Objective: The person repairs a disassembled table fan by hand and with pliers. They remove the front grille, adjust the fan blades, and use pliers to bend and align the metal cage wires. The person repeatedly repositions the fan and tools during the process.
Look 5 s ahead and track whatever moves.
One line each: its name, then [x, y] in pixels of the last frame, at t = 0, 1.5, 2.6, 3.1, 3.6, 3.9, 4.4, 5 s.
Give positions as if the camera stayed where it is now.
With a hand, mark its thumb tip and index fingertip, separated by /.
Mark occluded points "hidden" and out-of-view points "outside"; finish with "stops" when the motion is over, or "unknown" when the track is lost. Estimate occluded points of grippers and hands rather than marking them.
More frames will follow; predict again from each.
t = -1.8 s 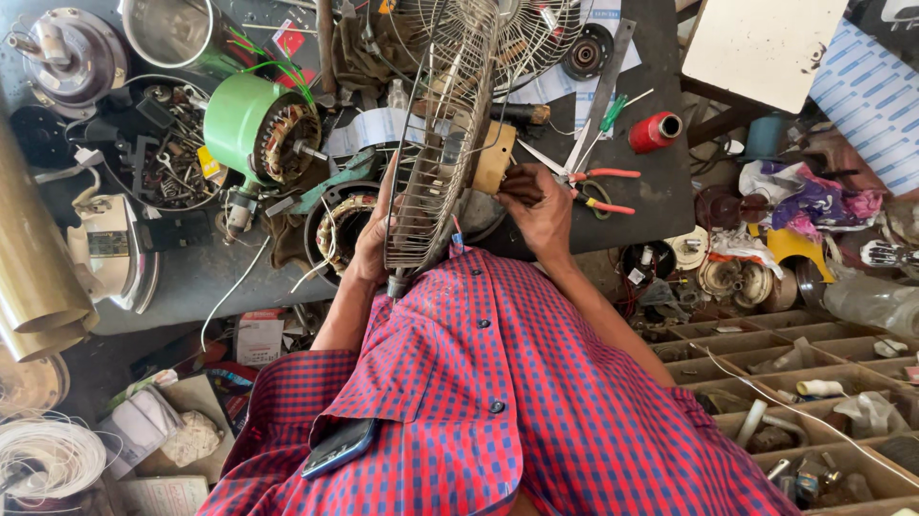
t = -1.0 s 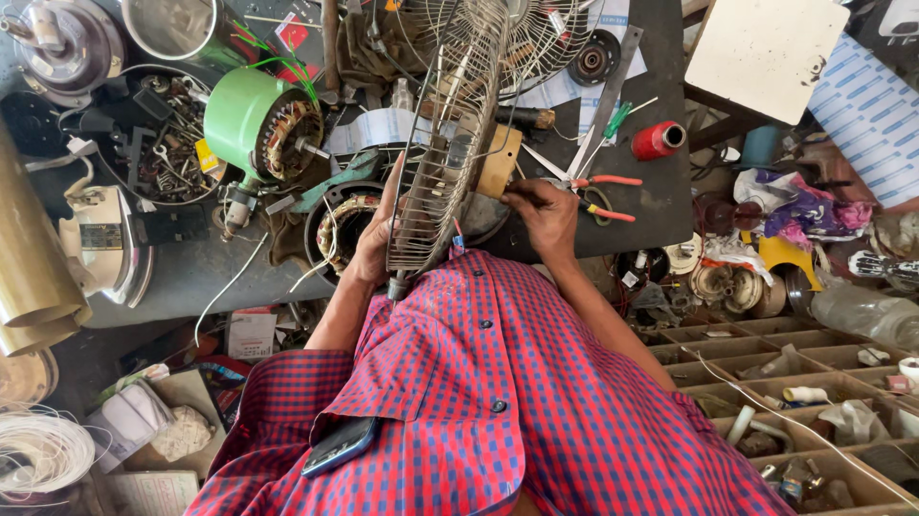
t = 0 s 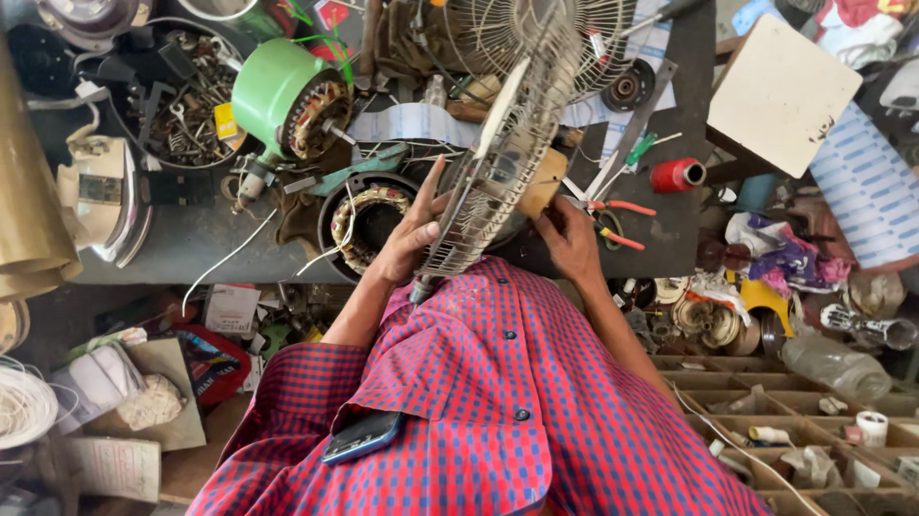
table fan with wire cage: [510, 161] [522, 163] [515, 164] [514, 162] [518, 171] [515, 169] [491, 162] [491, 175]
red thread spool: [676, 175] [676, 175] [676, 175] [676, 175] [676, 175] [676, 175] [675, 166] [615, 106]
left hand: [435, 229]/[439, 157] [492, 181]/[464, 122] [493, 179]/[461, 122] [499, 182]/[468, 124] [511, 197]/[487, 140] [507, 197]/[485, 146] [422, 207]/[411, 177] [434, 257]/[364, 197]
right hand: [543, 213]/[538, 211] [554, 211]/[565, 211] [557, 214]/[569, 208] [565, 209]/[575, 218] [640, 219]/[646, 211] [688, 197]/[737, 167] [664, 180]/[698, 149] [617, 144]/[667, 75]

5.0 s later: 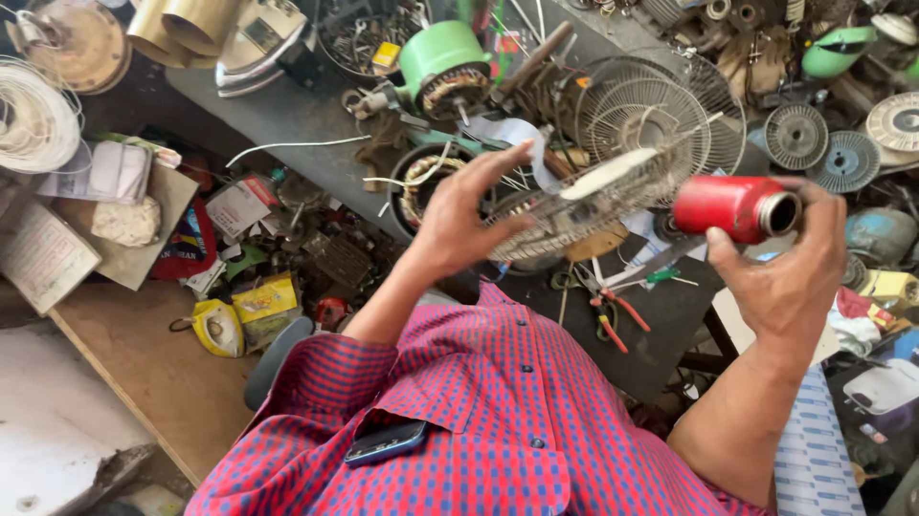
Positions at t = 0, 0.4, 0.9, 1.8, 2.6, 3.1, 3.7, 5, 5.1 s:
table fan with wire cage: [596, 205] [608, 168] [608, 168] [608, 168] [644, 214] [638, 214] [645, 212] [607, 219] [607, 219]
red thread spool: [732, 208] [414, 132] [308, 100] [318, 90] stops
red-handled pliers: [606, 302] [606, 302] [606, 302] [606, 302] [633, 312] [637, 314] [650, 303] [617, 314] [617, 314]
left hand: [528, 224]/[523, 141] [420, 183]/[370, 65] [331, 112]/[293, 79] [329, 103]/[279, 79] [576, 248]/[582, 207] [580, 242]/[577, 215] [592, 241]/[586, 217] [563, 238]/[579, 240] [564, 239]/[579, 233]
right hand: [714, 238]/[781, 211] [398, 168]/[416, 82] [557, 118]/[614, 57] [640, 344]/[668, 329] [638, 342]/[652, 310] [647, 353]/[644, 325] [655, 339]/[656, 307] [644, 338]/[623, 333] [642, 341]/[620, 336]

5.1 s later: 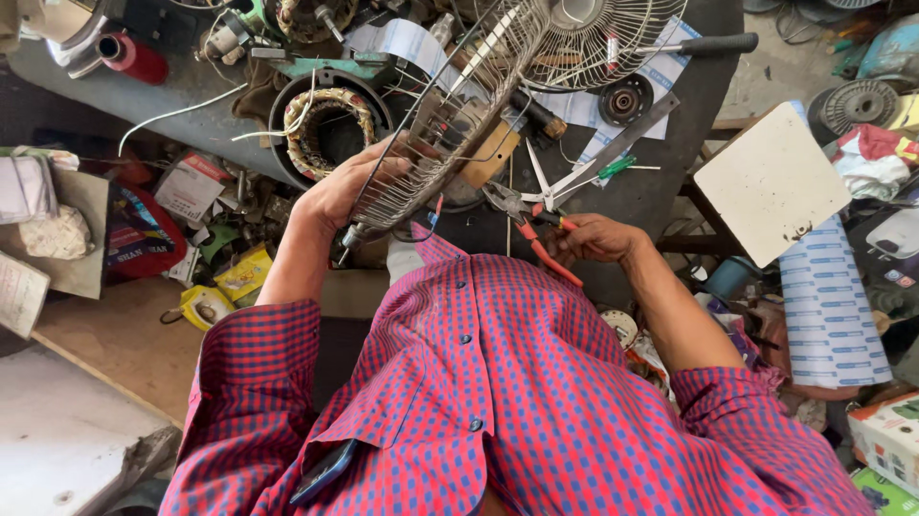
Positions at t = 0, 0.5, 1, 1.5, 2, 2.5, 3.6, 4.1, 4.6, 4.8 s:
table fan with wire cage: [458, 126] [446, 121] [444, 113] [446, 109] [445, 109] [447, 112] [448, 109] stops
red-handled pliers: [531, 221] [559, 200] [562, 180] [562, 180] [562, 180] [556, 176] [531, 200] stops
left hand: [408, 166]/[435, 151] [406, 160]/[423, 156] [394, 125]/[420, 147] [392, 121]/[419, 142] [386, 126]/[409, 139] [384, 128]/[407, 138] [400, 117]/[431, 137] stops
right hand: [565, 241]/[543, 241] [564, 228]/[571, 211] [486, 180]/[488, 172] [484, 171]/[484, 178] [481, 170]/[475, 183] [538, 195]/[550, 169] [561, 239]/[559, 207] [556, 249]/[544, 238] [565, 248]/[560, 214] [555, 233]/[560, 203]

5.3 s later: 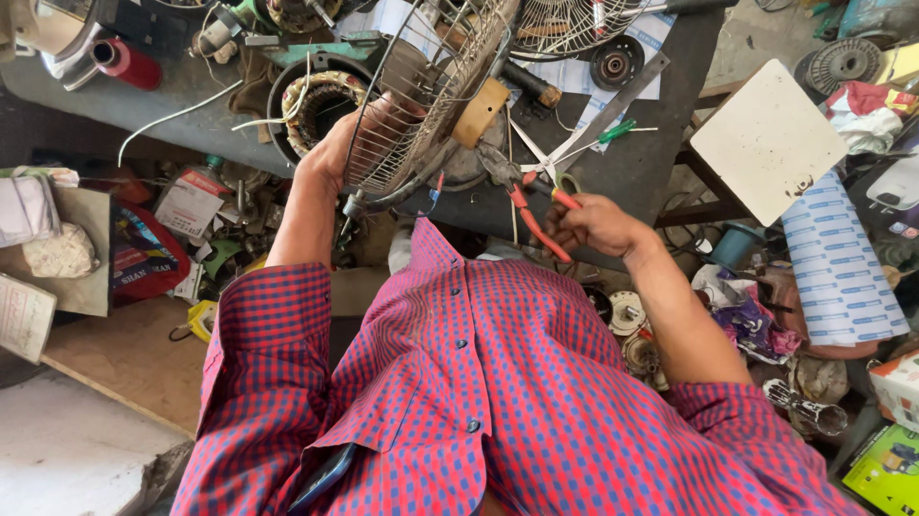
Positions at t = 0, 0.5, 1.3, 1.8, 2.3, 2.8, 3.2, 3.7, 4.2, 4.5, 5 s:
right hand: [559, 232]/[543, 229] [566, 220]/[554, 189] [554, 229]/[535, 227] [556, 236]/[533, 211] [546, 210]/[547, 180] [553, 229]/[539, 203] [554, 218]/[547, 185] [556, 218]/[545, 189] [551, 221]/[539, 194] [552, 230]/[541, 213] [554, 231]/[539, 215]

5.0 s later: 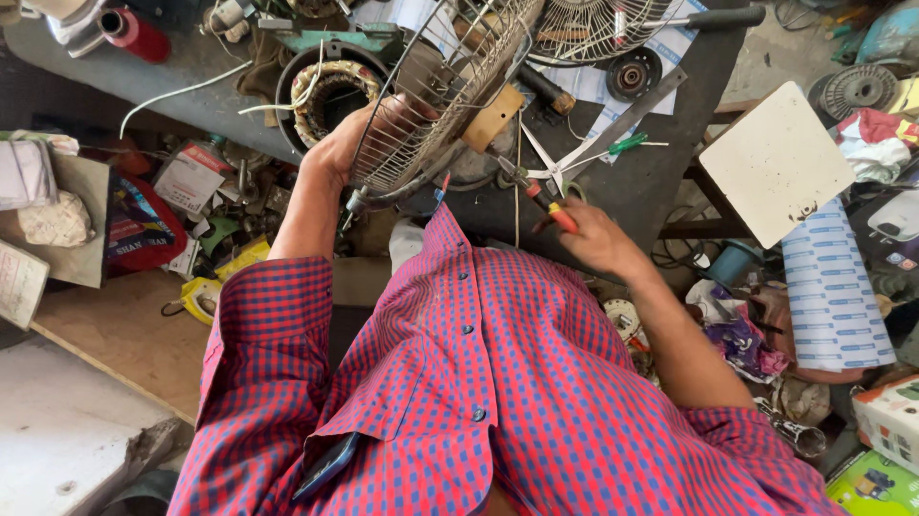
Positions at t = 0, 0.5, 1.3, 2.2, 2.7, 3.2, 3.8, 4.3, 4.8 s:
red-handled pliers: [534, 191] [530, 197] [537, 188] [536, 188] [537, 192] [535, 187] [535, 192] [567, 158] [572, 167]
left hand: [400, 97]/[428, 119] [404, 98]/[429, 119] [404, 96]/[433, 118] [405, 96]/[434, 118] [407, 97]/[431, 116] [404, 96]/[431, 117] [400, 98]/[427, 117] [388, 105]/[414, 118] [339, 64]/[369, 80]
right hand: [561, 237]/[546, 220] [564, 232]/[550, 230] [562, 222]/[549, 193] [562, 216]/[553, 196] [559, 240]/[543, 231] [557, 227]/[551, 203] [563, 240]/[552, 220] [587, 198]/[588, 163] [590, 213]/[589, 174]

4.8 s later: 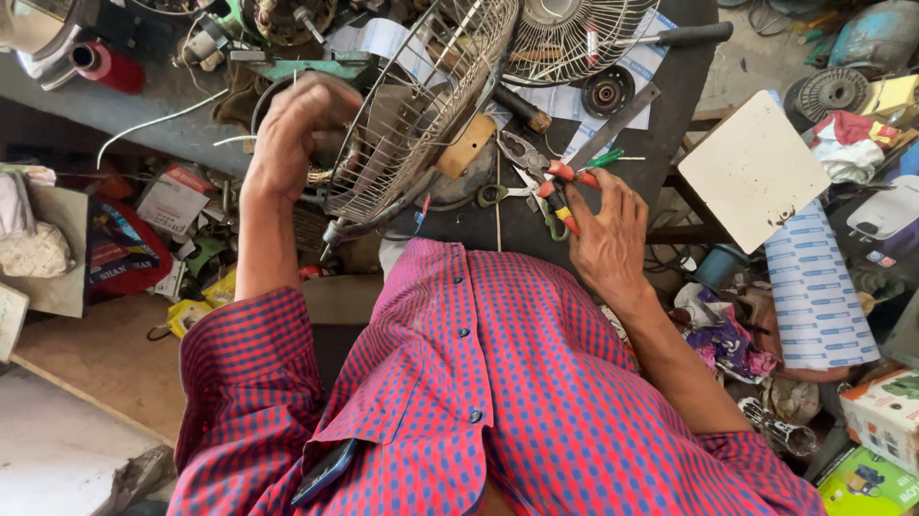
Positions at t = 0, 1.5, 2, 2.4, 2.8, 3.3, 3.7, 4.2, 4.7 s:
red-handled pliers: [553, 178] [548, 189] [541, 190] [543, 187] [539, 191] stops
left hand: [319, 91]/[350, 104] [402, 73]/[445, 70] stops
right hand: [574, 222]/[570, 184] [572, 228]/[565, 192] [563, 230]/[558, 207] [563, 229]/[565, 197] [560, 236]/[554, 202] [559, 236]/[553, 205] [561, 247]/[543, 230] stops

